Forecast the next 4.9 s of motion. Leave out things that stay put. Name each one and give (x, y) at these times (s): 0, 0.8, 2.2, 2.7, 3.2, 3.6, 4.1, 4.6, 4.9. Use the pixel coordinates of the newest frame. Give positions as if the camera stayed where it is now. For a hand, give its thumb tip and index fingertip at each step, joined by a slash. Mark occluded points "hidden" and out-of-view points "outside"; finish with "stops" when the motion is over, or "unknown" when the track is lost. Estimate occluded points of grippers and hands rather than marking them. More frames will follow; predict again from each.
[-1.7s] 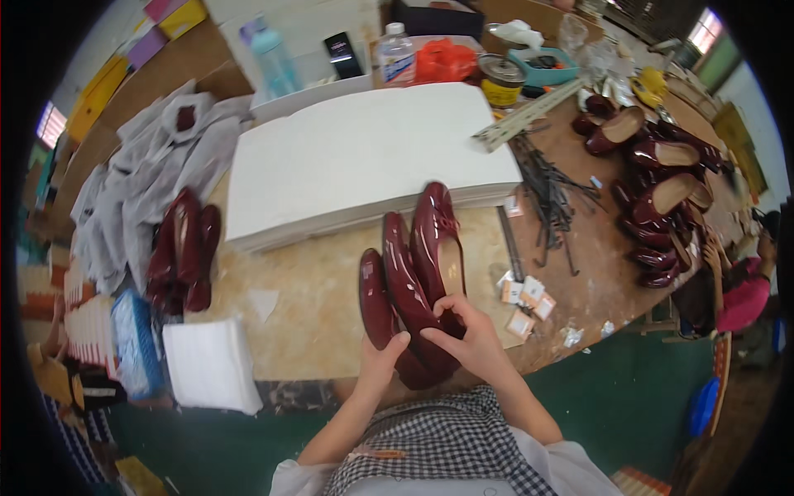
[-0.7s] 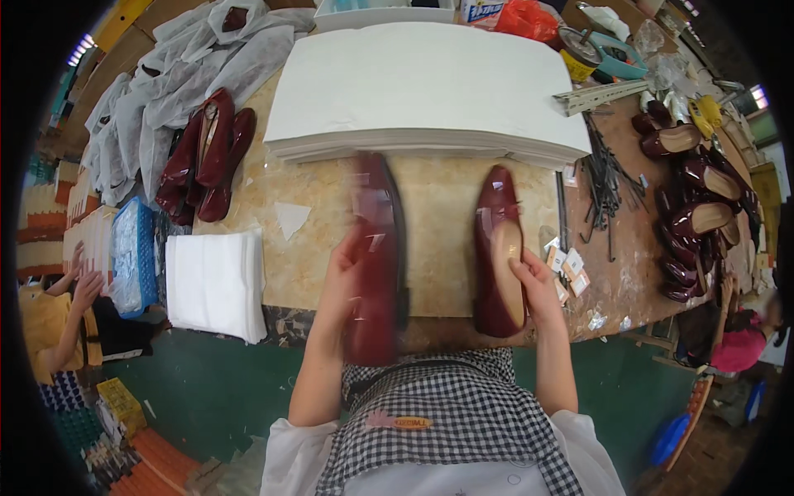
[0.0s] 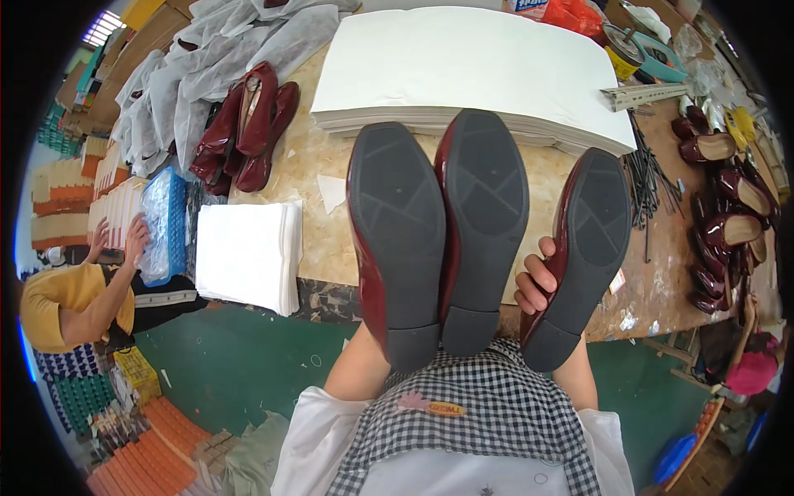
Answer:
burgundy patent ballet flat: (397, 242) (441, 209) stops
burgundy patent ballet flat: (480, 227) (516, 210) (516, 210) (516, 210) (516, 210) (482, 198) (488, 221) stops
burgundy patent ballet flat: (578, 257) (560, 241) (536, 232) (543, 223) stops
white stuffing paper: hidden hidden hidden (477, 67) (533, 297) (509, 226) (481, 205) (480, 193) (480, 193)
white stuffing paper: hidden hidden hidden hidden hidden hidden (481, 64) (472, 63) (526, 225)
left hand: (422, 234)/(424, 210) (486, 95)/(478, 55) (538, 322)/(525, 313) (483, 77)/(479, 40) (520, 284)/(526, 262) (500, 289)/(495, 276) (518, 320)/(501, 306) (489, 93)/(486, 70) (526, 305)/(532, 288)
right hand: (579, 253)/(549, 245) (563, 255)/(564, 239) (529, 233)/(535, 200) (560, 248)/(570, 217) (536, 259)/(517, 243) (516, 241)/(510, 211) (483, 201)/(491, 166) (532, 254)/(541, 220) (547, 250)/(518, 234)

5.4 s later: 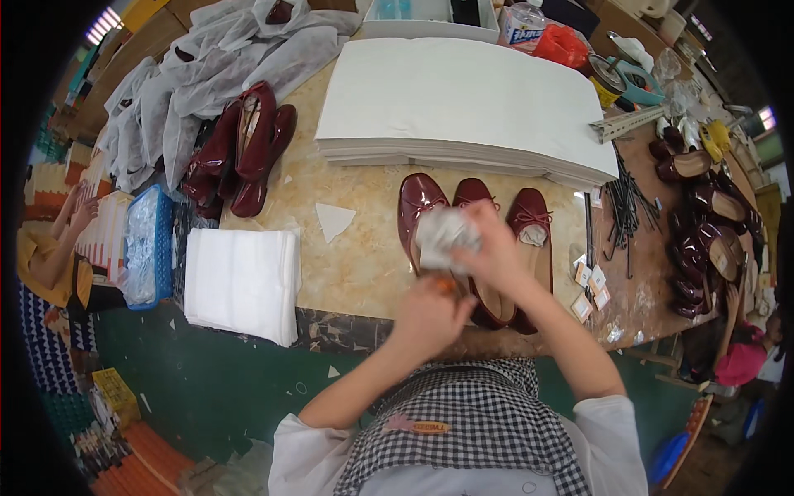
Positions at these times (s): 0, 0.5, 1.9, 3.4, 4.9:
burgundy patent ballet flat: (423, 223) (434, 239) (416, 211) (403, 251) (403, 251)
burgundy patent ballet flat: (484, 254) (484, 254) (484, 254) (467, 259) (404, 263)
burgundy patent ballet flat: (530, 254) (530, 254) (530, 254) (530, 254) (547, 262)
white stuffing paper: (485, 225) (485, 225) (485, 225) (476, 235) (435, 229)
white stuffing paper: (445, 238) (419, 216) (413, 180) hidden hidden
black plastic shoe stick: hidden hidden (479, 243) hidden (373, 253)
black plastic shoe stick: hidden hidden hidden (623, 234) (403, 268)
left hand: (463, 297)/(453, 295) (467, 314)/(453, 308) (381, 235)/(400, 217) (454, 266)/(436, 232) (502, 270)/(489, 236)
right hand: (460, 255)/(447, 225) (424, 212)/(428, 176) (543, 300)/(542, 272) (617, 256)/(622, 254) (604, 243)/(609, 249)

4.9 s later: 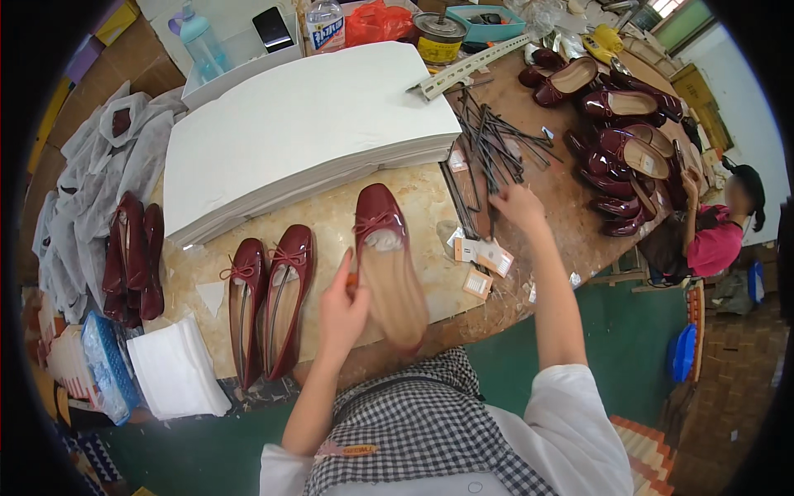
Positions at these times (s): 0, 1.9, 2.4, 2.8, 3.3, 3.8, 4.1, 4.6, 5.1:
burgundy patent ballet flat: (285, 301) (285, 301) (287, 283) (305, 301) hidden hidden hidden hidden hidden
burgundy patent ballet flat: (388, 267) (305, 280) (322, 326) (322, 349) hidden hidden hidden hidden hidden
burgundy patent ballet flat: hidden hidden hidden hidden hidden (625, 170) (618, 173) (445, 217) (236, 294)
white stuffing paper: (383, 241) (286, 252) hidden hidden hidden hidden hidden hidden hidden
black plastic shoe stick: (278, 310) (278, 310) (279, 292) (298, 308) hidden hidden hidden hidden hidden
black plastic shoe stick: (494, 186) (323, 267) (321, 332) (313, 348) hidden hidden hidden hidden hidden
left hand: (363, 286)/(344, 255) (277, 315)/(313, 281) (304, 344)/(283, 315) (290, 356)/(285, 336) unknown
right hand: (491, 199)/(503, 202) (351, 312)/(344, 277) (410, 309)/(405, 279) (385, 326)/(375, 307) (487, 241)/(477, 229) (621, 134)/(647, 127) (591, 153)/(593, 139) (572, 128)/(576, 116) (530, 199)/(531, 203)

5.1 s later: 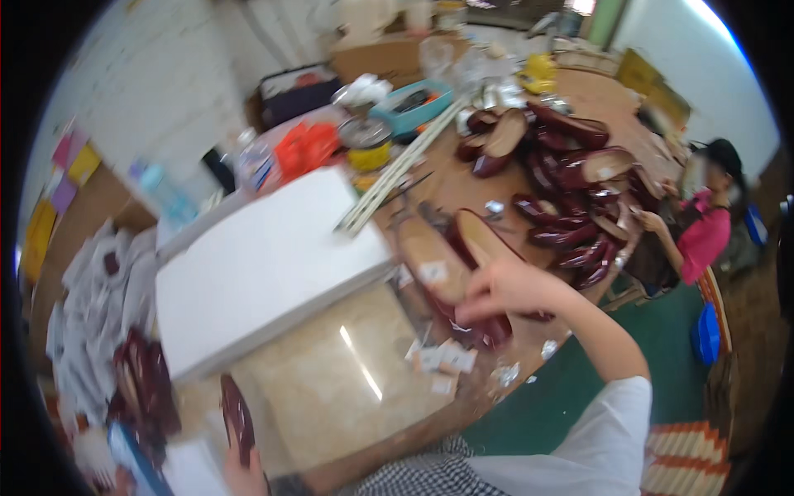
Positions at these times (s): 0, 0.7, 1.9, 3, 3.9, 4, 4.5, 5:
burgundy patent ballet flat: (238, 422) (242, 446) stops
burgundy patent ballet flat: (443, 279) (278, 419) (278, 419) (278, 419) (304, 396) stops
burgundy patent ballet flat: (494, 257) (368, 383) (350, 377) (333, 393) stops
white stuffing paper: hidden (246, 282) (361, 383) hidden (331, 371) stops
white stuffing paper: hidden hidden (249, 283) (353, 400) (312, 386) (309, 385) (293, 379) (293, 379)
white stuffing paper: hidden hidden hidden hidden hidden hidden (240, 285) (328, 415)
left hand: (255, 453)/(243, 441) (275, 365)/(269, 380) (409, 423)/(382, 404) (393, 451)/(381, 443) (398, 440)/(356, 406) (395, 441)/(352, 408) (280, 305)/(250, 274) (363, 457)/(357, 446)
right hand: (463, 316)/(473, 311) (399, 389)/(399, 376) (376, 390)/(363, 366) (385, 369)/(368, 359) (313, 384)/(297, 370) (314, 396)/(296, 377) (327, 378)/(318, 352) (371, 392)/(346, 391)

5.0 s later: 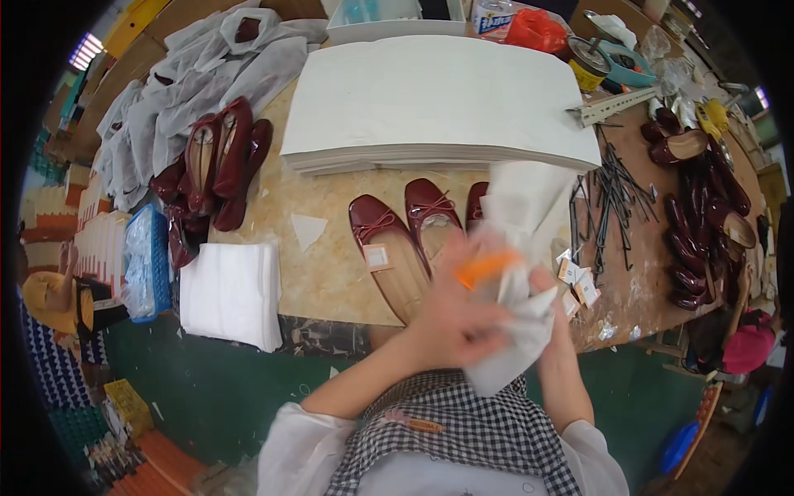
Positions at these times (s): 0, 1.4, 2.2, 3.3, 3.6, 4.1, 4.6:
burgundy patent ballet flat: (387, 258) (388, 255) (396, 224) (327, 251) stops
burgundy patent ballet flat: (434, 229) (434, 229) (434, 229) (434, 229) (422, 259) (415, 228) (416, 231)
white stuffing paper: (435, 222) (435, 222) (435, 222) (435, 222) (419, 219) (417, 187) hidden
white stuffing paper: (515, 273) (386, 231) (396, 183) (346, 220) (333, 230) hidden hidden
black plastic shoe stick: hidden hidden (574, 214) (314, 262) stops
black plastic shoe stick: hidden hidden hidden (604, 221) (605, 251) (451, 249) (422, 236)
left hand: (504, 340)/(509, 324) (379, 292)/(349, 252) (347, 247)/(402, 231) (388, 267)/(366, 233) (399, 271)/(409, 244) (378, 254)/(408, 230) (378, 280)/(411, 247)
right hand: (535, 273)/(499, 261) (395, 228)/(406, 174) (566, 251)/(569, 227) (592, 231)/(601, 243) (608, 242)/(611, 242) (474, 299)/(465, 271) (437, 282)/(441, 255)

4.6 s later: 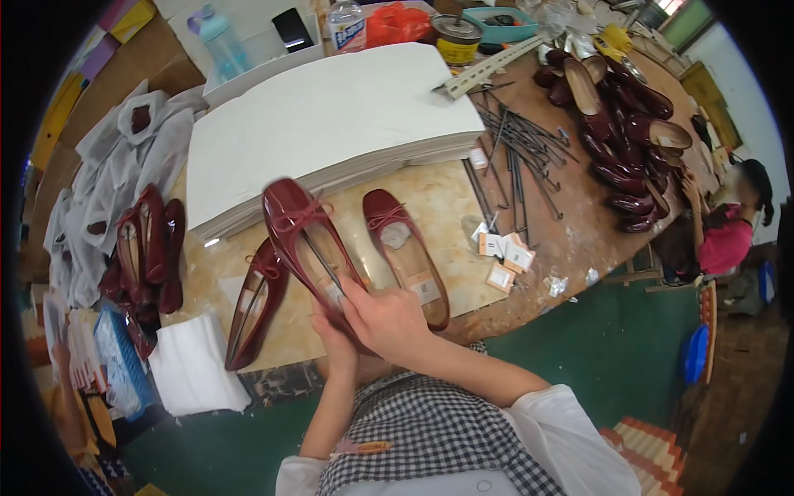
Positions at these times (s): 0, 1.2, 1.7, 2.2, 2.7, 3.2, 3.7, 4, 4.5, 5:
burgundy patent ballet flat: (256, 304) (256, 304) (256, 304) (164, 235) hidden hidden hidden hidden hidden hidden
burgundy patent ballet flat: (316, 260) (284, 309) (292, 291) (208, 238) hidden hidden hidden hidden hidden hidden
burgundy patent ballet flat: (406, 259) (331, 267) (355, 296) (237, 242) hidden hidden hidden hidden hidden hidden
burgundy patent ballet flat: hidden hidden hidden hidden hidden (552, 176) (325, 240) (340, 285) (340, 285) (309, 246)
burgundy patent ballet flat: hidden hidden hidden hidden hidden hidden (330, 219) (313, 253) (251, 295) (312, 280)
burgundy patent ballet flat: hidden hidden hidden hidden hidden (602, 221) (602, 221) (602, 221) (507, 235) (479, 259)
white stuffing paper: (395, 234) (325, 236) hidden hidden hidden hidden hidden hidden hidden hidden
black plastic shoe stick: (324, 263) (286, 309) hidden hidden hidden hidden hidden hidden hidden hidden
left hand: (300, 316)/(327, 275) (320, 299)/(328, 261) (360, 320)/(332, 288) (207, 284)/(204, 266) (125, 215)/(112, 207) (314, 255)/(314, 222) (377, 270)/(357, 252) (326, 288)/(307, 245) (237, 323)/(231, 305) (292, 298)/(304, 288)
right hand: (348, 302)/(344, 275) (387, 291)/(379, 267) (429, 290)/(419, 259) (474, 266)/(467, 243) (591, 231)/(596, 205) (591, 188)/(595, 170) (477, 281)/(445, 239) (606, 209)/(596, 193) (515, 217)/(514, 197) (470, 244)/(423, 231)

